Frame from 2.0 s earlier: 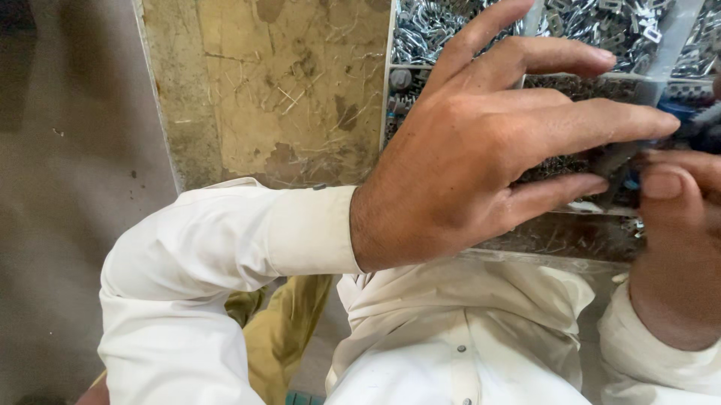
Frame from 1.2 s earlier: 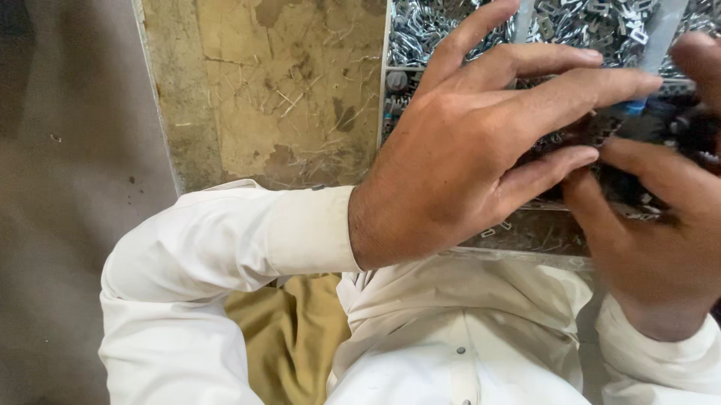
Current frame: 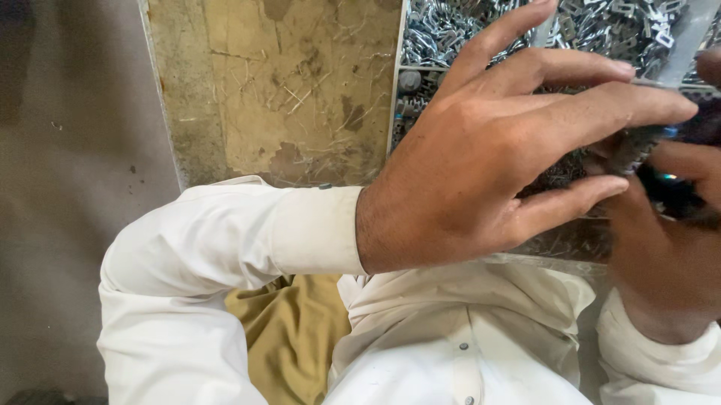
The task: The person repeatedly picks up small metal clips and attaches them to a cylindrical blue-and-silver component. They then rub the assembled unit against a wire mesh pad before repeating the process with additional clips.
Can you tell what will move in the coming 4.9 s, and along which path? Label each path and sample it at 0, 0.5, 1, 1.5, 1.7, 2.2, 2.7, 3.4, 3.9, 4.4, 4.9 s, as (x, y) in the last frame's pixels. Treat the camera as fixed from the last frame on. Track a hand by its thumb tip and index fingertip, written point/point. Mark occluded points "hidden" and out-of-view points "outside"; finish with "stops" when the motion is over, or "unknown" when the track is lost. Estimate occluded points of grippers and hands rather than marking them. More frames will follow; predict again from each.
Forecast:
blue-capped lock cylinder: (634, 149) (628, 158) (641, 151) (601, 304) outside (531, 340) (523, 326) (511, 300) (522, 302) (529, 310) (523, 307)
black-headed keys on a ring: hidden hidden hidden hidden hidden hidden outside (677, 216) stops
left hand: (615, 192)/(687, 113) (597, 192)/(674, 112) (610, 191)/(695, 122) (588, 324)/(633, 291) outside/(605, 376) (525, 367)/(537, 323) (520, 353)/(530, 309) (510, 327)/(512, 276) (519, 330)/(523, 282) (524, 336)/(533, 287) (514, 326)/(532, 288)
right hand: (599, 176)/(633, 166) (635, 191)/(644, 188) (628, 188)/(645, 178) outside outside outside outside (653, 291)/(673, 279) (596, 281)/(625, 275) (542, 302)/(562, 296) (536, 307)/(552, 301)

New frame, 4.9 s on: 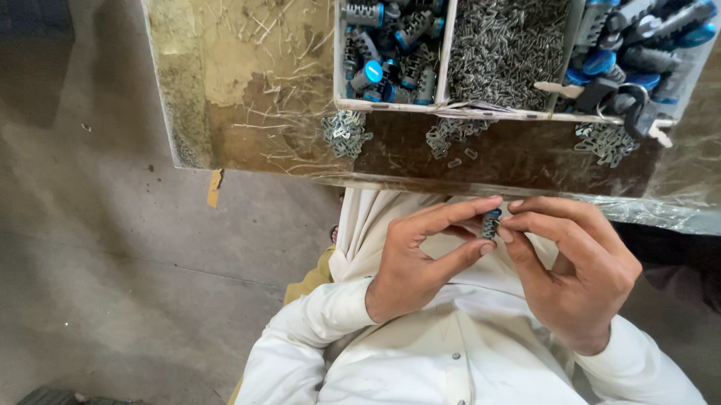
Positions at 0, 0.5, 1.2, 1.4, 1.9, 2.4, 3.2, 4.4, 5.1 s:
blue-capped lock cylinder: (491, 224) (486, 229) (378, 201) (374, 201) (377, 202) (389, 206) (409, 209) (425, 212) (380, 198)
left hand: (486, 249)/(496, 201) (479, 252)/(484, 205) (385, 224)/(375, 182) (383, 224)/(373, 179) (385, 225)/(376, 180) (396, 233)/(388, 186) (411, 235)/(406, 187) (425, 236)/(420, 192) (389, 220)/(376, 177)
right hand: (507, 227)/(517, 213) (506, 217)/(515, 202) (410, 180)/(390, 152) (414, 183)/(392, 154) (419, 177)/(397, 146) (427, 208)/(426, 195) (426, 196)/(417, 179) (435, 217)/(439, 202) (414, 197)/(412, 185)

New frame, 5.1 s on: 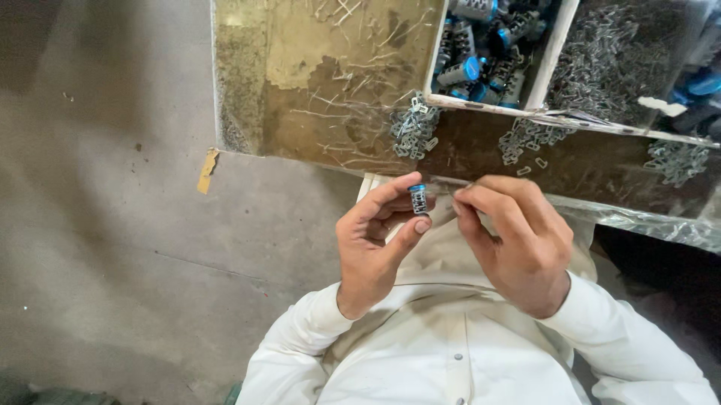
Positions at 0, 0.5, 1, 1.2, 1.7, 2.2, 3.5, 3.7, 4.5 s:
blue-capped lock cylinder: (419, 199) (485, 216) (493, 217) (492, 215) (501, 217) (507, 218) (468, 215) (471, 217) (473, 225)
small metal wafer clip: (455, 196) (497, 228) hidden hidden hidden hidden hidden hidden hidden
small metal wafer clip: (541, 163) (541, 163) (541, 163) (533, 182) (516, 225) hidden hidden hidden hidden
left hand: (427, 223)/(416, 177) (482, 244)/(484, 193) (491, 244)/(493, 195) (493, 245)/(491, 193) (503, 244)/(501, 192) (501, 246)/(507, 193) (465, 241)/(465, 190) (468, 241)/(469, 190) (460, 245)/(457, 210)
right hand: (459, 202)/(463, 190) (508, 231)/(518, 219) (541, 215)/(541, 199) (545, 202)/(548, 183) (521, 230)/(532, 214) (517, 233)/(528, 219) (486, 225)/(496, 215) (479, 226)/(493, 215) (480, 221)/(486, 201)

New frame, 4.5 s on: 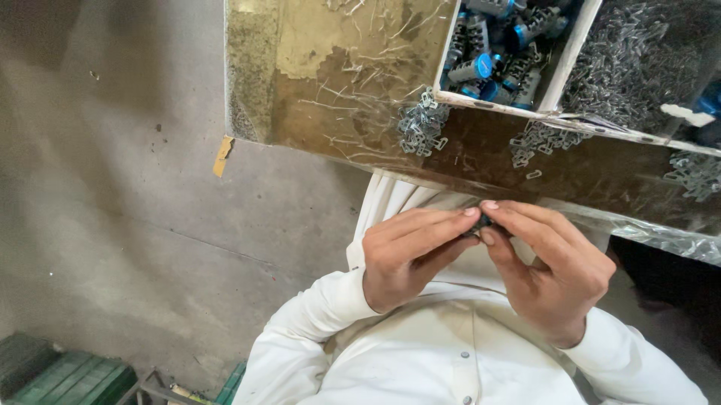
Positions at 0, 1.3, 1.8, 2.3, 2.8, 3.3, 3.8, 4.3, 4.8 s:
blue-capped lock cylinder: (481, 223) (508, 236) (526, 244) (527, 181) (529, 87) (549, 211) outside outside outside
black-headed keys on a ring: hidden (627, 249) (586, 248) hidden hidden hidden hidden hidden hidden
left hand: (466, 242)/(466, 206) (499, 250)/(506, 221) (503, 248)/(515, 223) (461, 221)/(464, 181) (478, 233)/(468, 192) (534, 217)/(569, 177) (666, 10)/outside (668, 15)/outside (659, 23)/outside
right hand: (489, 218)/(497, 199) (638, 225)/(635, 219) (545, 242)/(554, 222) (521, 288)/(506, 262) (518, 117)/(555, 85) (549, 219)/(592, 163) (658, 75)/(692, 39) (646, 90)/(688, 45) (666, 82)/(697, 57)

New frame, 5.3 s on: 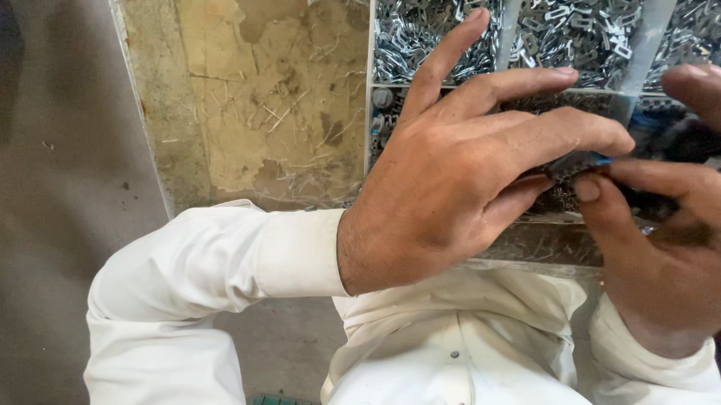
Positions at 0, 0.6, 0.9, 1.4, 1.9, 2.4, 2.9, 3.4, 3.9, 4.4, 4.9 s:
blue-capped lock cylinder: (579, 164) (590, 166) (588, 161) (585, 165) (586, 169) (578, 161) (579, 173) (582, 159) (578, 165) (582, 177) (595, 161)
left hand: (549, 180)/(617, 135) (560, 192)/(623, 139) (554, 188)/(621, 137) (552, 187)/(620, 137) (562, 192)/(613, 134) (556, 180)/(611, 131) (559, 196)/(612, 141) (563, 180)/(620, 133) (559, 189)/(612, 130) (561, 193)/(614, 144) (565, 188)/(622, 140)
right hand: (573, 181)/(606, 177) (589, 178)/(614, 167) (613, 192)/(621, 178) (598, 186)/(620, 184) (579, 188)/(600, 179) (591, 183)/(598, 183) (611, 182)/(612, 185) (583, 183)/(601, 174) (591, 187)/(597, 185) (584, 191)/(603, 188) (592, 188)/(609, 163)

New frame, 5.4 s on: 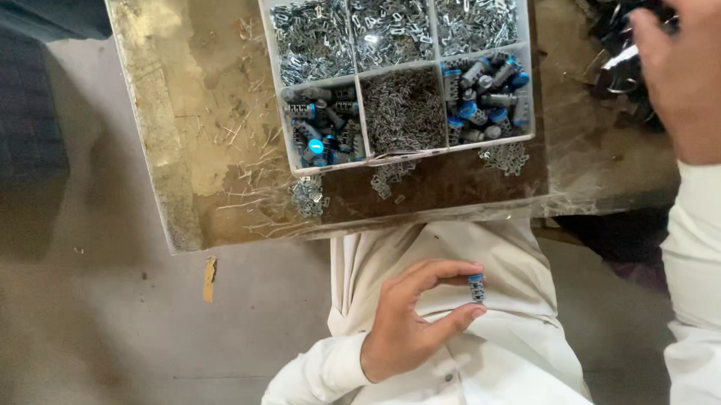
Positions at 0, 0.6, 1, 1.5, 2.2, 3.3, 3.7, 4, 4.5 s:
blue-capped lock cylinder: (477, 288) (470, 288) (463, 293) (389, 256) (340, 249) (396, 252) (400, 252) (369, 247) (381, 253)
black-headed keys on a ring: hidden (654, 115) (518, 156) stops
small metal wafer clip: hidden hidden hidden hidden hidden (346, 218) (346, 218) (346, 218) (377, 251)
left hand: (479, 311)/(474, 267) (468, 311)/(469, 273) (465, 316)/(462, 276) (394, 275)/(384, 240) (349, 265)/(334, 234) (401, 274)/(394, 233) (402, 273)/(396, 233) (376, 267)/(366, 228) (386, 272)/(373, 233)
right hand: (625, 35)/(634, 17) (619, 133)/(624, 115) (520, 164)/(522, 155) (418, 260)/(403, 241) (371, 239)/(344, 216) (415, 257)/(418, 248) (413, 255)/(407, 243) (386, 244)/(370, 226) (404, 255)/(400, 242)

